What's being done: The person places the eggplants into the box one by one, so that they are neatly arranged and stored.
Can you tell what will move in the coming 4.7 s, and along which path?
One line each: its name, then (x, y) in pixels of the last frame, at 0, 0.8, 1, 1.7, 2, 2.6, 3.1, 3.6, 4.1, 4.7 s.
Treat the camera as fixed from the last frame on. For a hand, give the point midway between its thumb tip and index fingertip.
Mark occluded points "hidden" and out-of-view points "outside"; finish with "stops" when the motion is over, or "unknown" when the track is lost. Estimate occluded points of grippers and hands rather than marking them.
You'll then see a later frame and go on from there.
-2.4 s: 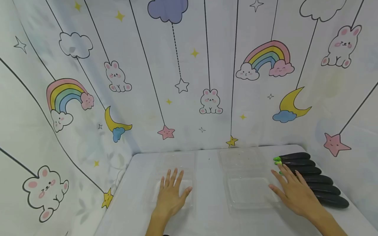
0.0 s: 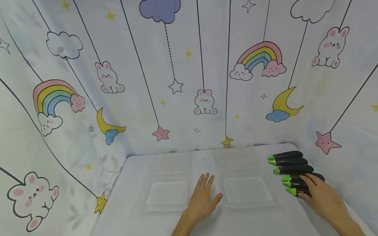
dark purple eggplant with green stem: (306, 193) (308, 193) (308, 192) (307, 193) (306, 193) (303, 189) (300, 184) (293, 179) (283, 175) (271, 174)
right hand: (303, 188) (311, 194) (312, 194) (313, 198) (313, 198) (311, 194) (307, 188) (302, 182) (292, 179) (281, 177)

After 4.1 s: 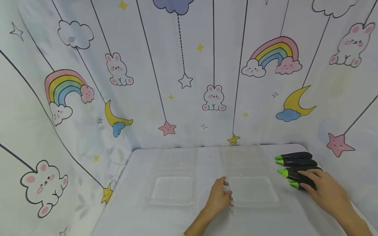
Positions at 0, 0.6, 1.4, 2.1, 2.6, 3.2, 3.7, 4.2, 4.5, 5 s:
dark purple eggplant with green stem: (299, 178) (288, 176) (276, 173) (267, 172) (260, 173) (254, 175) (251, 177) stops
right hand: (302, 181) (291, 178) (279, 175) (270, 174) (262, 175) (256, 176) (253, 178) stops

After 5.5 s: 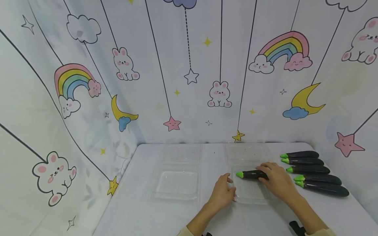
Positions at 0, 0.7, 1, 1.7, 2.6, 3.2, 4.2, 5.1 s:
right hand: (260, 175) (274, 171) (283, 172) (303, 176) (324, 187) (329, 194) (331, 196) (331, 192)

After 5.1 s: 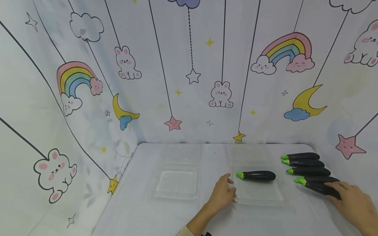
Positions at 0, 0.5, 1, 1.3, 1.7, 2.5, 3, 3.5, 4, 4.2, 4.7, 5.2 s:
dark purple eggplant with green stem: (322, 188) (321, 186) (319, 185) (317, 184) (313, 183) (303, 180) (296, 179) (288, 177) (280, 177) (277, 177) (267, 178) (262, 180)
right hand: (332, 193) (330, 190) (328, 189) (324, 188) (319, 187) (309, 184) (301, 182) (294, 181) (286, 180) (283, 180) (273, 181) (267, 182)

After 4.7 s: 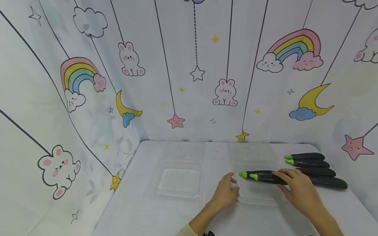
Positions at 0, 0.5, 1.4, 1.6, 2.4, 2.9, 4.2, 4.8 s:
dark purple eggplant with green stem: (272, 178) (267, 180) (262, 182) (262, 183) stops
right hand: (277, 182) (271, 182) (268, 184) (267, 185) (269, 186) (273, 180) (305, 182) (323, 185)

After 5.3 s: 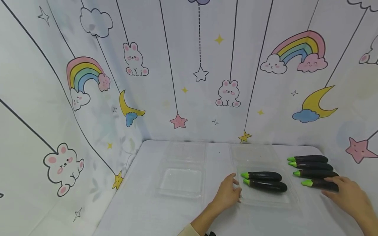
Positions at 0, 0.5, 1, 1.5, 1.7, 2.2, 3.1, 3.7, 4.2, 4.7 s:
dark purple eggplant with green stem: (325, 185) (325, 185) (326, 187) (326, 188) (327, 189) (328, 189) (324, 182) (316, 180) (306, 181) (296, 184)
dark purple eggplant with green stem: (317, 174) (317, 174) (316, 175) (316, 177) (318, 179) (319, 180) (316, 183) stops
right hand: (329, 189) (332, 189) (333, 189) (334, 192) (333, 193) (335, 193) (331, 186) (320, 182) (308, 185) (298, 187)

